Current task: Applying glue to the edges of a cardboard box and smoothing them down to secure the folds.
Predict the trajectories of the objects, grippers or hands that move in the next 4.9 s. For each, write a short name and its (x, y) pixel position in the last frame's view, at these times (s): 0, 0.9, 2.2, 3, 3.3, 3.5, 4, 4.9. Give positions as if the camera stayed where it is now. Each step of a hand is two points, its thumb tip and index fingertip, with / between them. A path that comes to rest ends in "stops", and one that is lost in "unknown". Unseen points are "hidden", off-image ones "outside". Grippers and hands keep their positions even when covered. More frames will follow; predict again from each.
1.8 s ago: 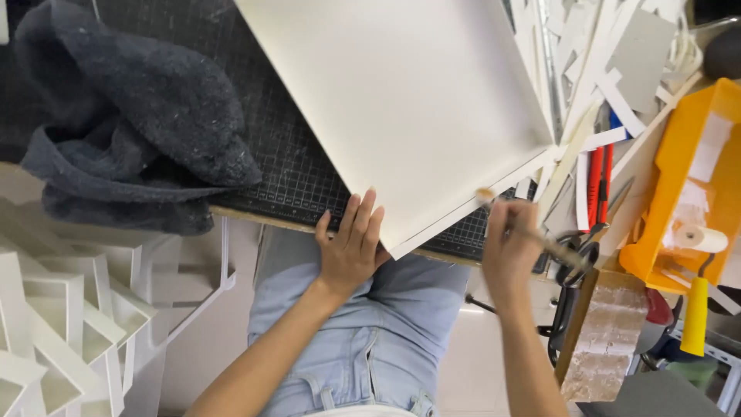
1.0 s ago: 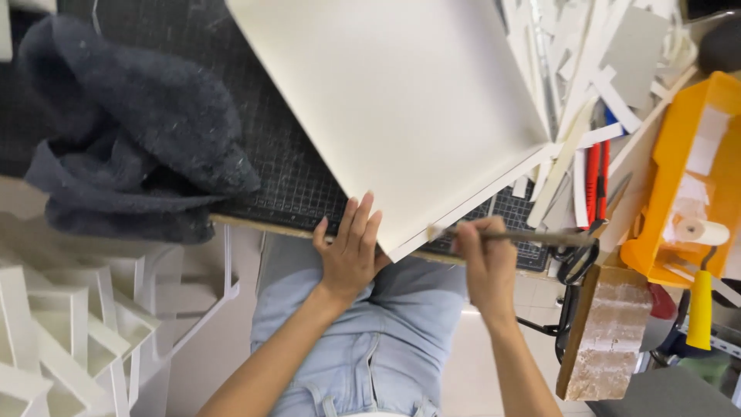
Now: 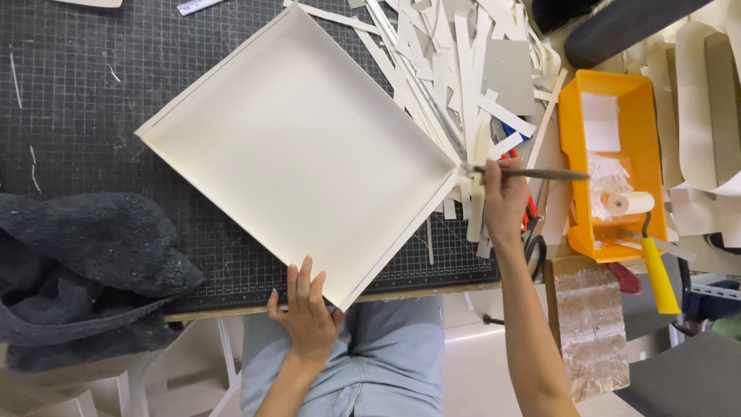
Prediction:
shallow white cardboard box: (303, 153) (303, 153) (303, 153) (304, 159) (306, 156) (303, 159) (298, 158) (292, 130)
wooden-handled glue brush: (527, 173) (488, 227) (606, 241) stops
cream bone folder: (478, 180) (478, 180) (478, 180) (369, 252) (286, 321) (379, 247) (479, 200) (470, 207)
left hand: (343, 309)/(322, 275) (343, 313)/(321, 275) (371, 259)/(388, 211) (343, 161)/(369, 177) (323, 130)/(345, 147) (316, 135)/(341, 150) (403, 244)/(406, 203) (388, 231)/(388, 227)
right hand: (489, 161)/(486, 170) (445, 216)/(443, 229) (506, 166)/(512, 159) (373, 277)/(372, 249) (310, 344)/(288, 312) (387, 271)/(376, 245) (454, 223)/(439, 213) (403, 229)/(394, 224)

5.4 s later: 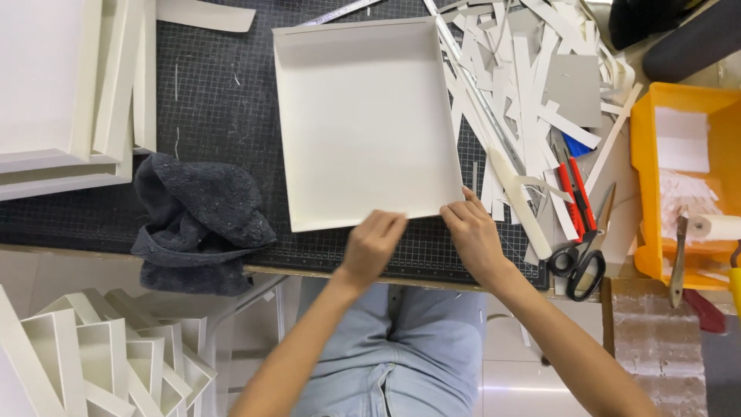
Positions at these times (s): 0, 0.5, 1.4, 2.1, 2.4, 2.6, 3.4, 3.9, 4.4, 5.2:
shallow white cardboard box: (367, 124) (362, 121) (363, 134) (371, 129) (369, 132) (371, 130) (361, 139) (337, 93) (385, 109) (424, 123)
cream bone folder: (519, 203) (519, 203) (520, 201) (346, 239) (347, 240) (405, 204) (506, 215) (457, 216) (404, 235) (481, 204)
left hand: (400, 220)/(405, 222) (358, 221)/(362, 222) (351, 244)/(366, 234) (300, 170)/(268, 130) (301, 169)/(269, 130) (301, 169)/(269, 131) (283, 161)/(256, 127) (274, 157)/(252, 136) (304, 196)/(258, 190) (310, 170)/(273, 163)
right hand: (449, 215)/(441, 212) (380, 218)/(377, 219) (520, 211)/(536, 195) (346, 258)/(355, 225) (348, 260)/(354, 227) (412, 226)/(408, 195) (524, 208)/(499, 194) (458, 214)/(455, 187) (386, 229)/(377, 213) (454, 172)/(450, 169)

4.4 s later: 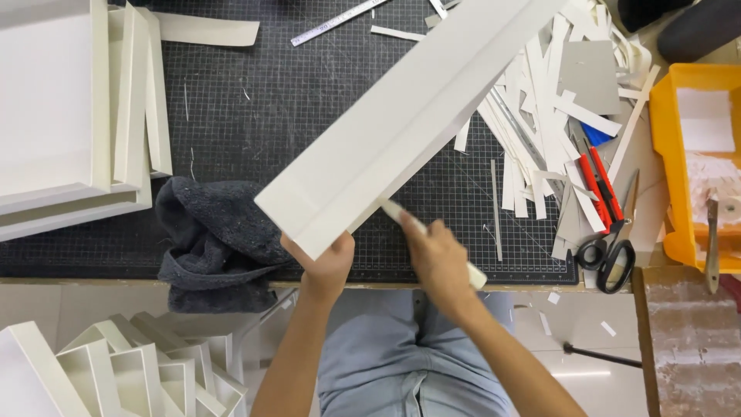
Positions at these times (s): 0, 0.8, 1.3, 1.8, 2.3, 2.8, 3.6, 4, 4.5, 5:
shallow white cardboard box: (405, 116) (444, 124) (453, 138) (436, 138) (404, 129) (378, 143) (374, 152) (361, 158) (363, 161) (360, 153)
cream bone folder: (431, 241) (506, 202) (489, 230) (494, 217) (486, 174) (411, 263) (408, 267) (410, 262) (417, 270) (419, 254)
left hand: (331, 211)/(287, 210) (332, 183)/(298, 181) (305, 197)/(280, 197) (297, 208)/(278, 209) (324, 202)/(315, 198) (315, 216)/(320, 208) (310, 217)/(308, 213) (307, 222)/(304, 212) (313, 197)/(296, 187) (327, 196)/(271, 192)
right hand: (411, 235)/(400, 220) (475, 172)/(470, 169) (451, 204)/(448, 204) (455, 182)/(452, 176) (469, 156)/(470, 149) (390, 257)/(381, 249) (385, 265)/(376, 256) (384, 259)/(373, 250) (388, 267)/(382, 258) (388, 254)/(379, 244)

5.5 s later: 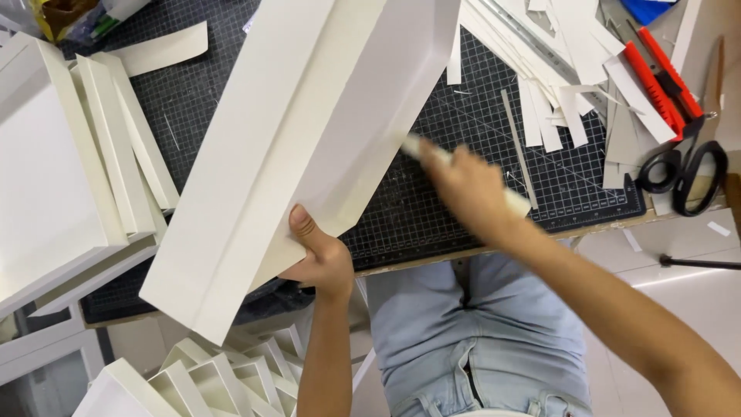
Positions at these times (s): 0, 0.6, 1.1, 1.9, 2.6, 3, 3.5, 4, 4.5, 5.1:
shallow white cardboard box: (318, 145) (340, 133) (334, 125) (339, 124) (332, 111) (333, 109) (327, 107) (319, 91) (328, 91) (312, 63)
cream bone folder: (465, 174) (485, 113) (486, 130) (498, 119) (435, 215) (481, 124) (481, 136) (438, 215) (437, 219) (425, 235)
left hand: (300, 200)/(238, 217) (296, 225)/(280, 215) (290, 208)/(246, 219) (297, 204)/(245, 210) (305, 197)/(234, 208) (305, 204)/(236, 213) (301, 198)/(232, 204) (298, 196)/(234, 202) (300, 197)/(240, 199) (249, 210)/(231, 195)
right hand: (432, 166)/(425, 146) (457, 89)/(455, 78) (445, 112)/(442, 95) (459, 101)/(458, 86) (415, 213)/(398, 188) (451, 109)/(451, 90) (442, 120)/(445, 113) (400, 212)/(389, 200) (406, 215)/(387, 201) (389, 230)/(377, 214)

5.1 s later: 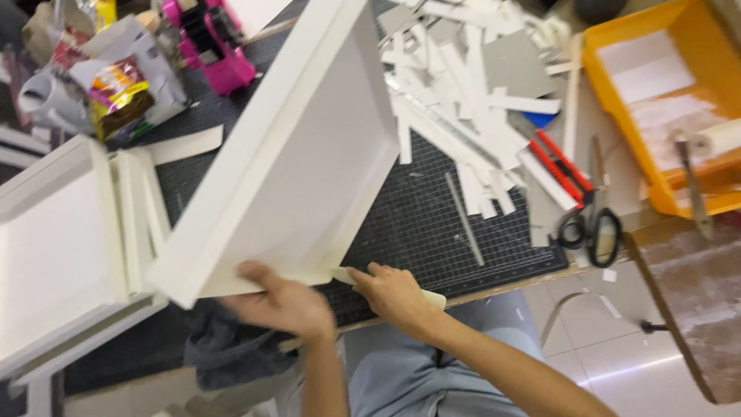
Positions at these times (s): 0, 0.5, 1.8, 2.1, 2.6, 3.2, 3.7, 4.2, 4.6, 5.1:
shallow white cardboard box: (295, 156) (368, 216) (351, 212) stops
wooden-handled glue brush: (692, 185) (692, 185) outside (727, 146) (562, 246) (435, 334) (502, 255) (467, 295) (438, 318) (517, 212)
cream bone folder: (388, 287) (513, 237) stops
left hand: (240, 252)/(229, 243) (409, 164)/(422, 163) (439, 251)/(479, 219) (488, 333)/(511, 328) (389, 326)/(361, 296) (384, 318)/(365, 291) (383, 315)/(365, 290) (382, 316)/(366, 289) (382, 315)/(365, 288) (381, 322)/(363, 291)
right hand: (359, 284)/(349, 271) (546, 224)/(549, 200) (714, 116)/(707, 128) (702, 143)/(702, 166) (520, 221)/(523, 232) (405, 317)/(408, 325) (469, 244)/(469, 257) (432, 282)/(435, 295) (412, 298)/(415, 306) (484, 205)/(488, 218)

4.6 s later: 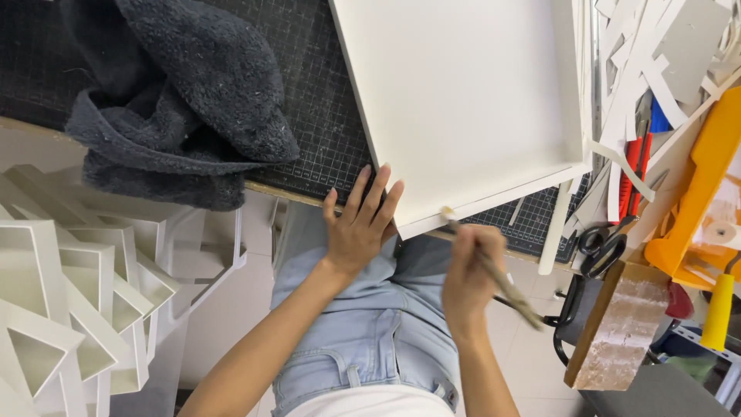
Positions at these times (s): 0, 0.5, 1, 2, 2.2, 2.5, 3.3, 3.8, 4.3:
wooden-handled glue brush: (492, 270) (628, 211) (660, 212) (667, 231) (610, 221) (642, 228) (593, 225) (525, 230) (740, 271)
left hand: (405, 224)/(400, 182) (405, 232)/(395, 183) (406, 232)/(391, 185) (407, 225)/(394, 187) (406, 225)/(394, 187) (408, 227)/(395, 187) (407, 230)/(398, 187) (406, 224)/(398, 184) (362, 221)/(382, 176)
right hand: (469, 232)/(465, 241) (600, 182)/(587, 195) (638, 179)/(624, 188) (639, 197)/(617, 202) (578, 194)/(559, 203) (624, 206)/(604, 210) (561, 195)/(548, 205) (488, 214)/(478, 223) (709, 231)/(703, 238)

